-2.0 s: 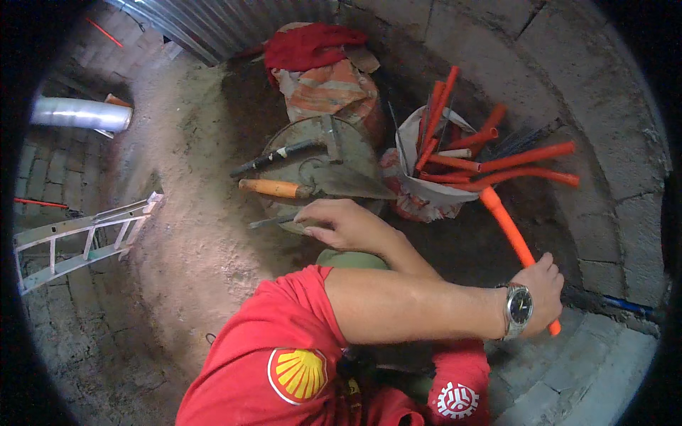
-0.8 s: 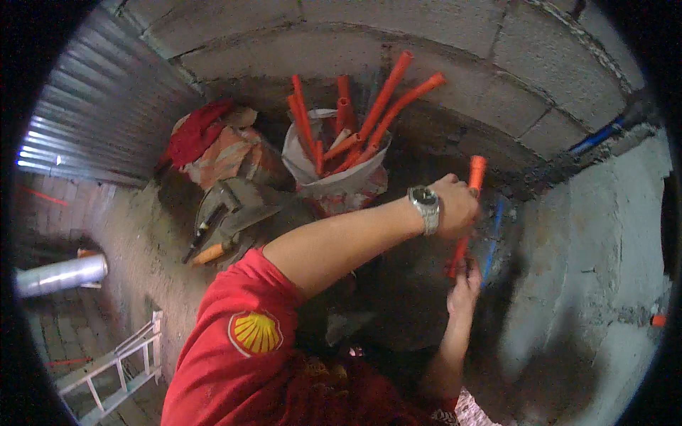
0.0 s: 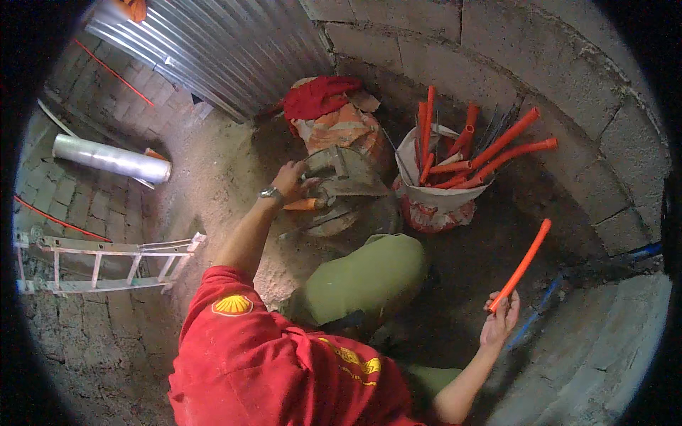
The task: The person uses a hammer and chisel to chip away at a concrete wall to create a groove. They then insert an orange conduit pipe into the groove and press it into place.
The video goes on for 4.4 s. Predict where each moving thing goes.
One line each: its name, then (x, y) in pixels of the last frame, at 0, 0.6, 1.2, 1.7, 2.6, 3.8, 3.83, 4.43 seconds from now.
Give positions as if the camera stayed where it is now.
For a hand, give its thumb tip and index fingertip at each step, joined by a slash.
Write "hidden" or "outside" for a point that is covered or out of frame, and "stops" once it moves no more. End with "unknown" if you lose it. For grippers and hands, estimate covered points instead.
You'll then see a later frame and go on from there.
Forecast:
short orange conduit pipe: (523, 266) (489, 199) (342, 167) (353, 172) (378, 195) stops
small sledgehammer with black handle: (320, 168) (305, 154) (376, 204) (402, 208) (506, 358) (501, 365) (501, 366) (490, 362)
white-handled chisel with nail tip: hidden hidden hidden hidden hidden (457, 140) (457, 140) (504, 99)
left hand: (312, 179)/(306, 168) (303, 168)/(296, 169) (372, 232)/(362, 230) (389, 238)/(376, 227) (449, 161)/(446, 151) (455, 159)/(459, 148) (454, 158)/(457, 147) (465, 80)/(458, 68)
right hand: (506, 298)/(509, 286) (487, 248)/(497, 235) (386, 180)/(380, 167) (388, 182)/(391, 163) (521, 350)/(518, 350) (502, 353)/(498, 356) (502, 353)/(498, 355) (496, 344)/(493, 348)

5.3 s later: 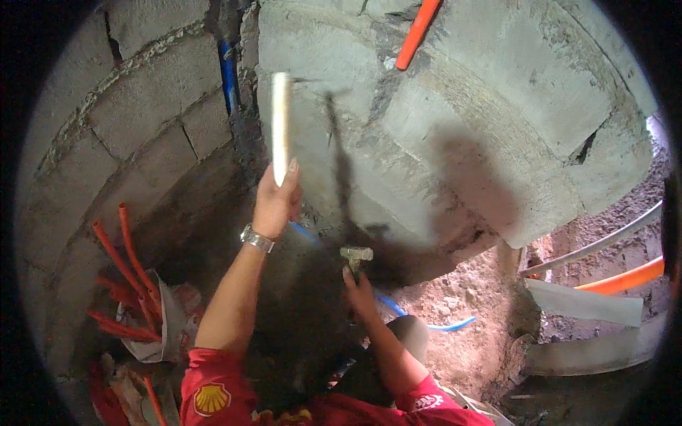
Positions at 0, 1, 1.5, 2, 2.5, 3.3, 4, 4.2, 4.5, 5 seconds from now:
small sledgehammer with black handle: (355, 273) (478, 187) (464, 107) (505, 107) (516, 125) (512, 173) (421, 56) (438, 40) (452, 56) (464, 68)
white-handled chisel with nail tip: (280, 133) (384, 106) (402, 114) (406, 112) (410, 109) (425, 111) (376, 99) (387, 91) (379, 88) (376, 85)
left hand: (301, 166)/(304, 174) (372, 144)/(355, 140) (396, 156)/(377, 152) (395, 155)/(375, 150) (396, 155)/(377, 150) (409, 162)/(392, 153) (375, 128)/(366, 126) (377, 129)/(366, 130) (369, 128)/(355, 130) (359, 126)/(344, 129)
right hand: (345, 272)/(346, 277) (454, 214)/(460, 204) (457, 128)/(475, 142) (475, 132)/(486, 144) (470, 134)/(477, 149) (490, 197)/(487, 215) (424, 77)/(459, 86) (405, 67)/(445, 77) (438, 72)/(464, 87) (454, 91)/(469, 103)

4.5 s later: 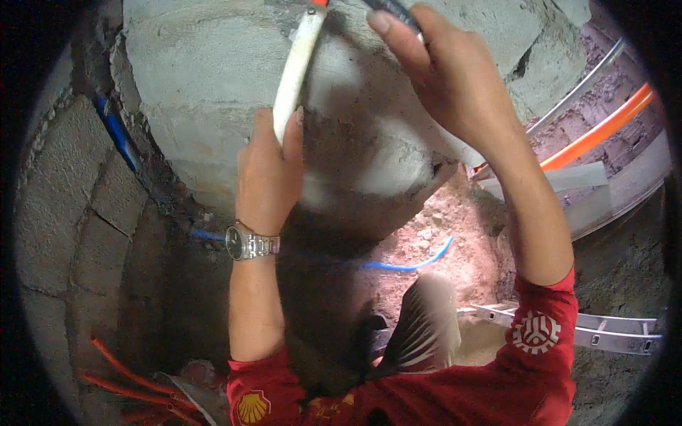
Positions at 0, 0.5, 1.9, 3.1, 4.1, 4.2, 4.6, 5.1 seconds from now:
small sledgehammer with black handle: (392, 11) (405, 20) hidden (496, 179) (422, 61) (385, 45) (396, 40) (422, 40)
left hand: (303, 119)/(284, 127) (288, 121)/(270, 132) (285, 118)/(262, 123) (277, 107)/(281, 137) (288, 110)/(273, 135) (290, 107)/(273, 132) (292, 99)/(271, 133) (287, 98)/(271, 135)
right hand: (384, 32)/(408, 41) (404, 49)/(414, 56) (362, 32)/(395, 17) (480, 30)/(466, 60) (392, 54)/(412, 66) (384, 68)/(411, 75) (388, 65)/(408, 65) (396, 41)/(397, 51)

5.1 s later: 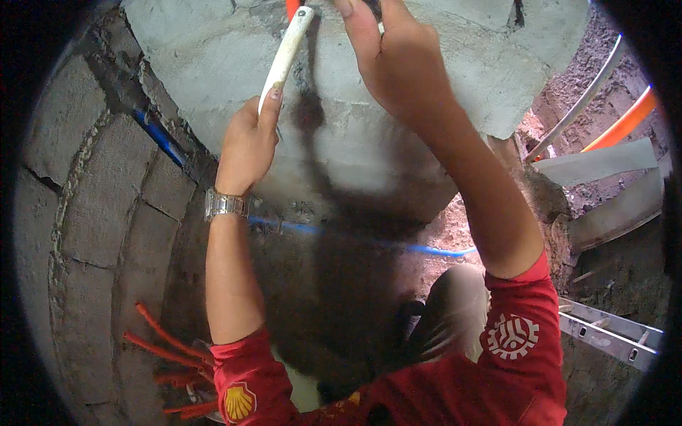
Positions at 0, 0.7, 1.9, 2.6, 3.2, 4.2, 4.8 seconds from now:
small sledgehammer with black handle: (373, 9) outside (276, 11) outside hidden outside (291, 18)
white-handled chisel with nail tip: (283, 60) (285, 60) (279, 70) (273, 69) (274, 66) (273, 68) (257, 69)
left hand: (277, 91)/(275, 124) (280, 91)/(277, 125) (277, 105)/(291, 130) (265, 101)/(280, 123) (267, 97)/(279, 123) (272, 105)/(277, 121) (265, 101)/(275, 118)
right hand: (339, 19)/(359, 27) (348, 17)/(369, 34) (283, 23)/(331, 12) (289, 11)/(337, 11) (299, 18)/(344, 13) (325, 17)/(371, 22) (302, 25)/(345, 24)

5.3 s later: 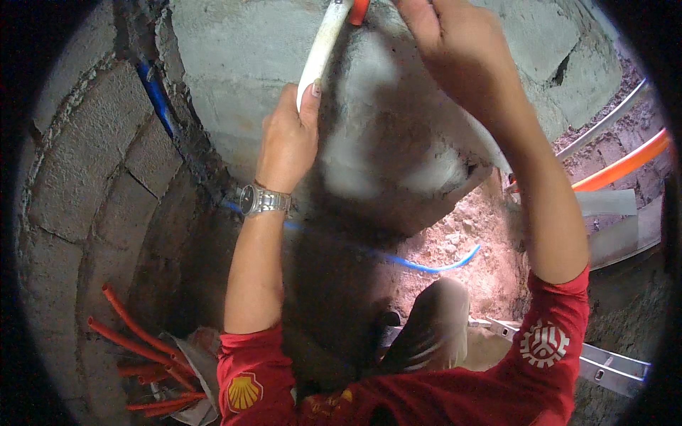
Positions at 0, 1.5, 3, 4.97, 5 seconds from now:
small sledgehammer with black handle: hidden (473, 37) (433, 27) (423, 10) (416, 8)
white-handled chisel with nail tip: (321, 51) (310, 38) (340, 42) stops
left hand: (313, 86)/(307, 102) (291, 73)/(291, 113) (326, 86)/(321, 110) (327, 82)/(328, 111) (328, 82)/(329, 111)
right hand: outside/(417, 14) (479, 62)/(485, 84) (418, 60)/(449, 59) (405, 21)/(436, 20) (410, 21)/(441, 25)

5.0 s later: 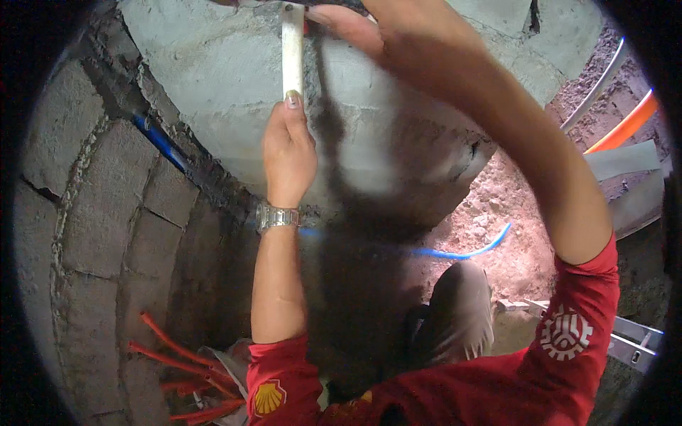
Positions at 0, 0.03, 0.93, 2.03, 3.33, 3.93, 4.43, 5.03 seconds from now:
small sledgehammer with black handle: (336, 5) (330, 7) outside (408, 186) (433, 212) (434, 67) outside outside
white-handled chisel with nail tip: (292, 59) (293, 60) (291, 56) (248, 128) (270, 52) stops
left hand: (290, 101)/(304, 125) (291, 100)/(305, 124) (293, 97)/(300, 120) (243, 163)/(269, 169) (272, 95)/(273, 94) (257, 90)/(248, 92) (257, 88)/(245, 90) (268, 88)/(258, 94)
right hand: (316, 26)/(359, 9) (325, 24)/(367, 11) (330, 13)/outside (401, 202)/(399, 218) (434, 222)/(435, 236) (431, 108)/(431, 130) outside/(390, 12) (331, 11)/(368, 18)

